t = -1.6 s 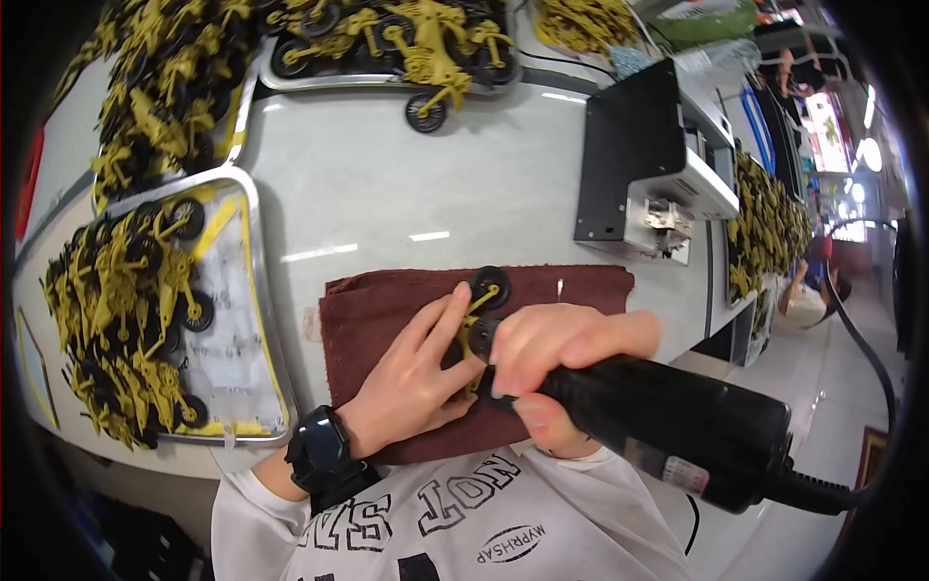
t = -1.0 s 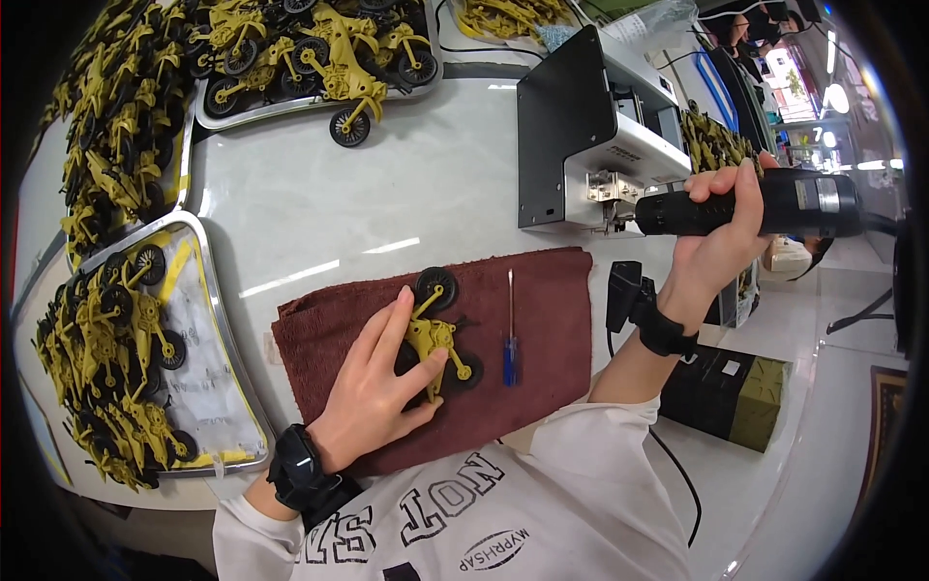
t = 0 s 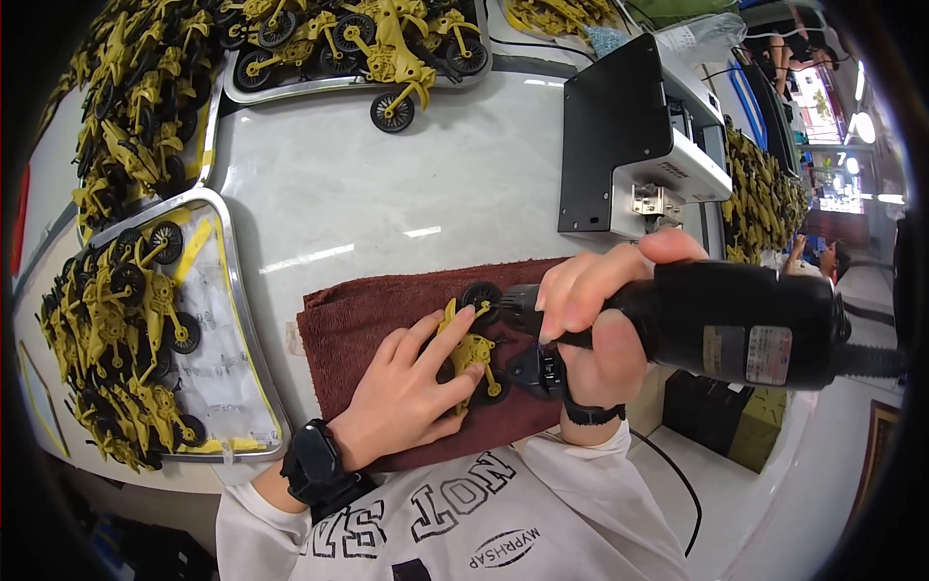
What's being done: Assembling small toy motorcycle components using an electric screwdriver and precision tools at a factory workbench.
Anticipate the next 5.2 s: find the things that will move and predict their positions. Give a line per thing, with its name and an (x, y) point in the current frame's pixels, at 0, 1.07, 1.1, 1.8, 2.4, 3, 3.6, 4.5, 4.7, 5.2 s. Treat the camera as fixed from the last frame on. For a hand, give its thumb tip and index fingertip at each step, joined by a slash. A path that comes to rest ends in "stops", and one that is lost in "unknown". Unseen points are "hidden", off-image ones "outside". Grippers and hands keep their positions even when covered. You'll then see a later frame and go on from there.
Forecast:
black electric screwdriver: (682, 320) (598, 433) (602, 444) (737, 377) (699, 310) (680, 316) (676, 313) (725, 354) (814, 307) (775, 284)
yellow toy motorcycle: (469, 353) (462, 379) (459, 380) hidden hidden hidden hidden hidden hidden hidden
yellow toy motorcycle: hidden hidden hidden hidden hidden hidden (109, 290) (425, 341) (429, 347) (437, 342)
left hand: (453, 408)/(475, 374) (457, 431)/(491, 401) (456, 432)/(490, 404) outside/(204, 557) (168, 525)/(151, 516) (159, 329)/(88, 290) (121, 314)/(76, 275) (430, 382)/(389, 285) (415, 412)/(432, 317) (428, 407)/(437, 315)
right hand: (603, 319)/(650, 209) (590, 461)/(665, 402) (586, 460)/(662, 403) (744, 397)/(773, 322) (706, 302)/(718, 267) (664, 328)/(699, 270) (658, 318)/(695, 261) (731, 368)/(748, 295) (847, 338)/(838, 251) (808, 296)/(789, 230)

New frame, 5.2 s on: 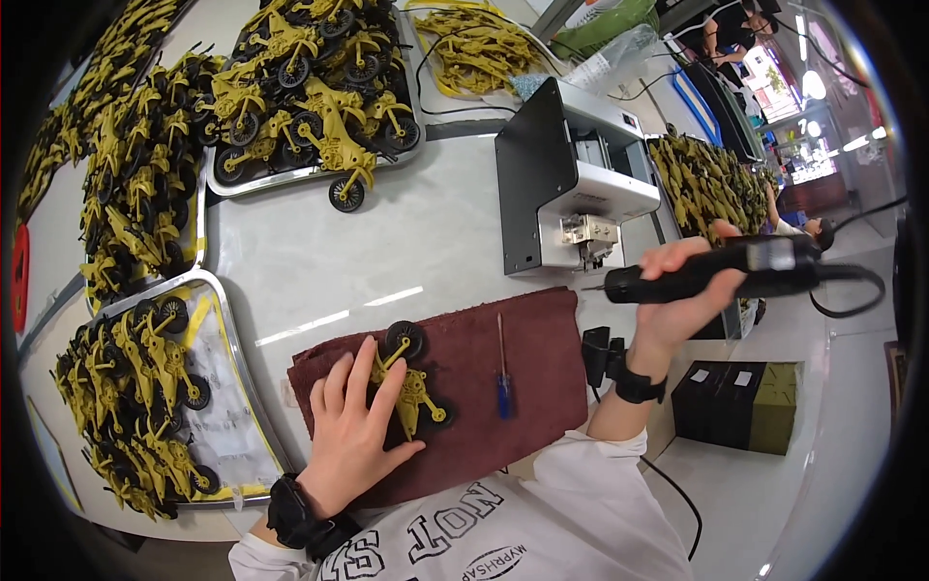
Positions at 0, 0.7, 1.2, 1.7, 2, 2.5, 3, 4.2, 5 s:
black electric screwdriver: (711, 272) (610, 293) (396, 284) stops
small blue-handled screwdriver: (502, 372) (502, 372) (532, 367) (561, 362) (571, 329) (587, 330) (595, 326) (572, 272) (582, 269)
yellow toy motorcycle: (408, 388) (399, 393) (392, 394) stops
left hand: (411, 447)/(401, 364) (413, 443)/(388, 365) (402, 440)/(375, 360) stops
right hand: (743, 273)/(718, 215) (639, 295)/(590, 242) (476, 369)/(491, 318) (555, 372)/(568, 361) (571, 348)/(580, 339) (580, 343)/(596, 335) (585, 344)/(604, 334) (559, 282)/(553, 306) (565, 277)/(554, 295)

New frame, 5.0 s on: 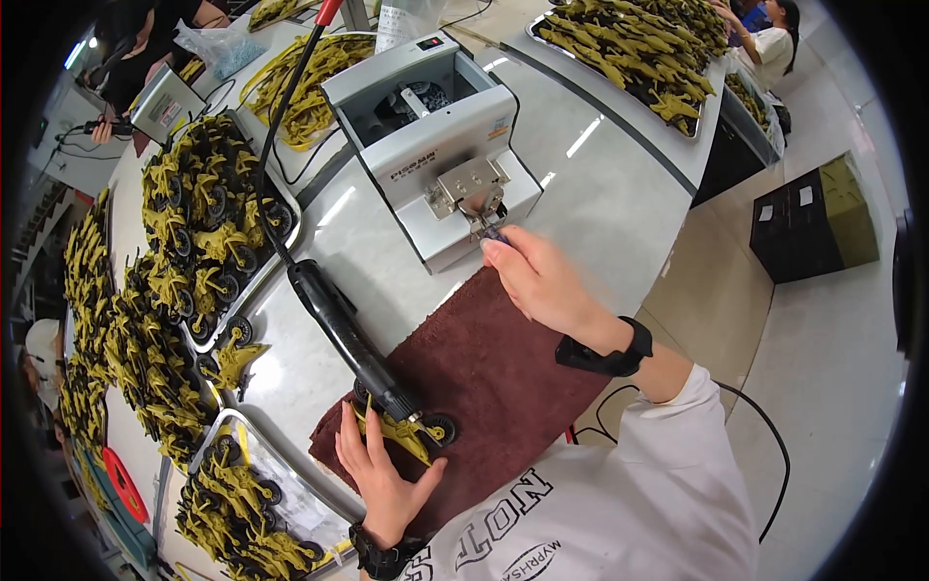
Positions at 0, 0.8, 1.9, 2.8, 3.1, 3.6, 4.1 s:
black electric screwdriver: (350, 341) (350, 341) (350, 341) (468, 269) (651, 197) (619, 184) (641, 203)
small blue-handled screwdriver: (491, 232) (518, 331) (454, 378) stops
right hand: (487, 246)/(496, 266) (534, 349)/(528, 326) (483, 361)/(490, 330) (468, 403)/(421, 306) (672, 225)/(610, 121) (622, 179)/(627, 32) (682, 206)/(663, 50)

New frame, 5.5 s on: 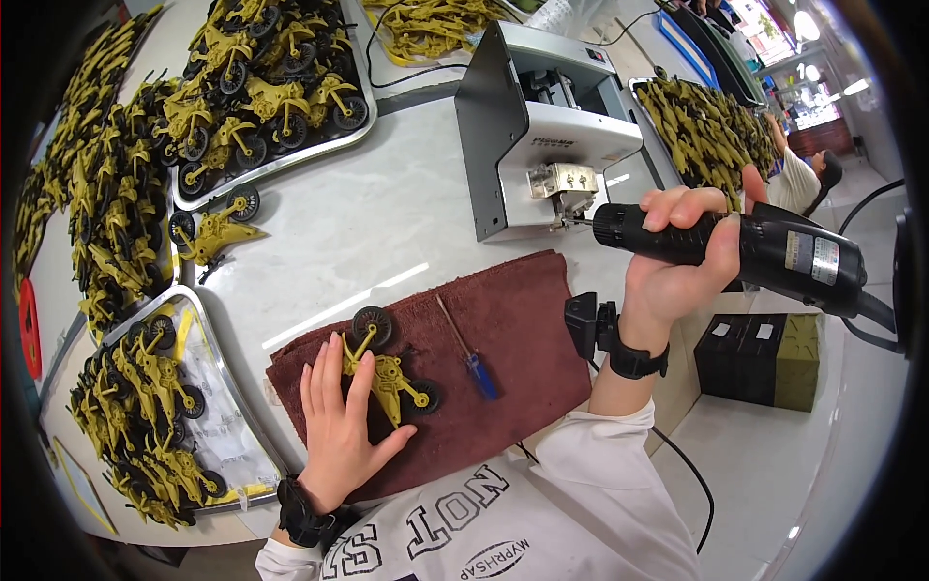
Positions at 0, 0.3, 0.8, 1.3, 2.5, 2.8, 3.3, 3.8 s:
black electric screwdriver: (729, 244) (726, 240) (723, 237) (722, 240) (700, 365) (687, 372) (681, 382) (686, 375)
yellow toy motorcycle: hidden (385, 378) (385, 377) (385, 376) (396, 351) stops
right hand: (740, 227)/(746, 161) (735, 219)/(743, 157) (724, 214)/(733, 152) (735, 228)/(736, 158) (754, 420)/(782, 301) (736, 426)/(757, 302) (729, 422)/(752, 302) (720, 419)/(726, 300)

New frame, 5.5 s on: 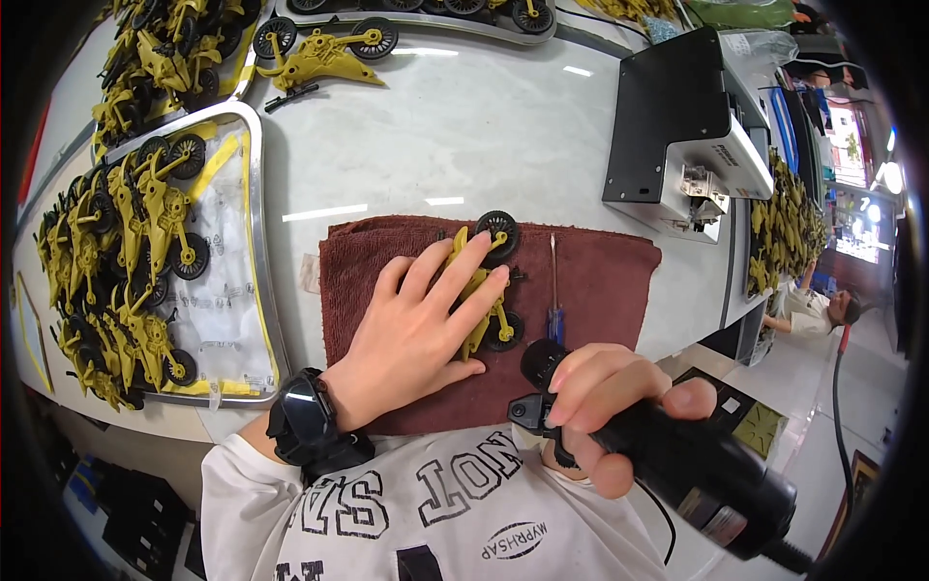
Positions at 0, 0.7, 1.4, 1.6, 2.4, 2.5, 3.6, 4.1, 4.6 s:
black electric screwdriver: (660, 450) (755, 431) (794, 313) (793, 298) (788, 301) (796, 303) (790, 281) (804, 332) (610, 127)
yellow toy motorcycle: (479, 295) (468, 288) (532, 298) stops
left hand: (467, 369)/(508, 277) (457, 365)/(493, 311) (517, 324)/(584, 231) (633, 227)/(688, 119) (649, 217)/(638, 105) (649, 216)/(638, 105) (656, 224)/(638, 110) (717, 171)/(731, 41) (697, 96)/outside
right hand: (583, 488)/(690, 397) (767, 474)/(820, 401) (805, 286)/(823, 274) (807, 276)/(816, 260) (799, 294)/(803, 273) (800, 292)/(806, 274) (804, 276)/(800, 259) (835, 364)/(839, 329) (598, 177)/(612, 115)

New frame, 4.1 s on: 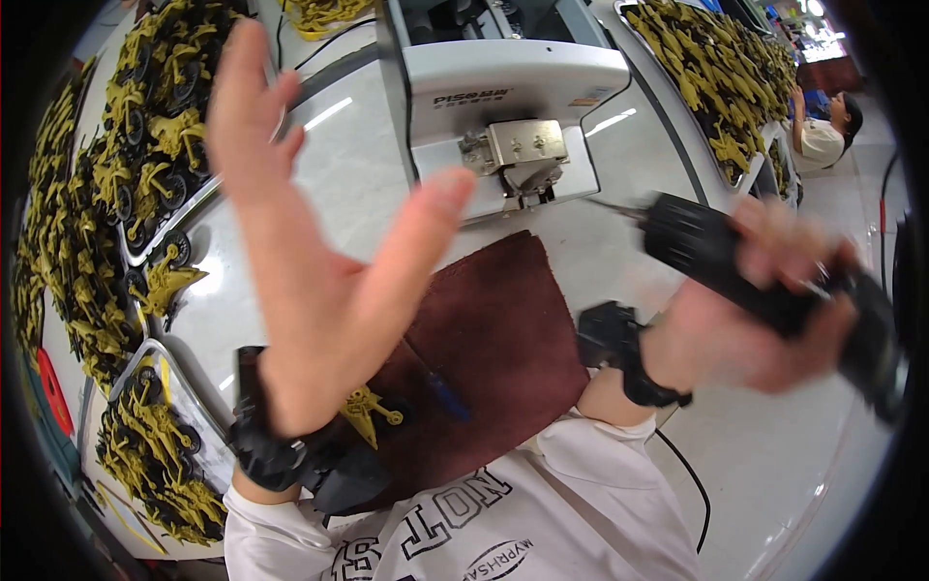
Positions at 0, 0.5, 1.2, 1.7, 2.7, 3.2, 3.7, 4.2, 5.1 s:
black electric screwdriver: (769, 288) (320, 214) hidden hidden hidden hidden hidden hidden hidden
small blue-handled screwdriver: (433, 378) (424, 356) (415, 330) (467, 301) (594, 227) (608, 222) (605, 221) (608, 221) (606, 236)
left hand: (423, 175)/(268, 36) (193, 258)/(156, 143) (455, 203)/(446, 30) (497, 137)/(542, 44) (541, 133)/(552, 52) (509, 161)/(567, 50) (465, 191)/(583, 63) unknown
right hand: (843, 327)/(839, 251) (308, 295)/(345, 175) (429, 368)/(452, 348) (516, 327)/(530, 322) (611, 234)/(606, 223) (620, 233)/(606, 227) (617, 232)/(607, 225) (621, 231)/(607, 219) (620, 243)/(615, 232)

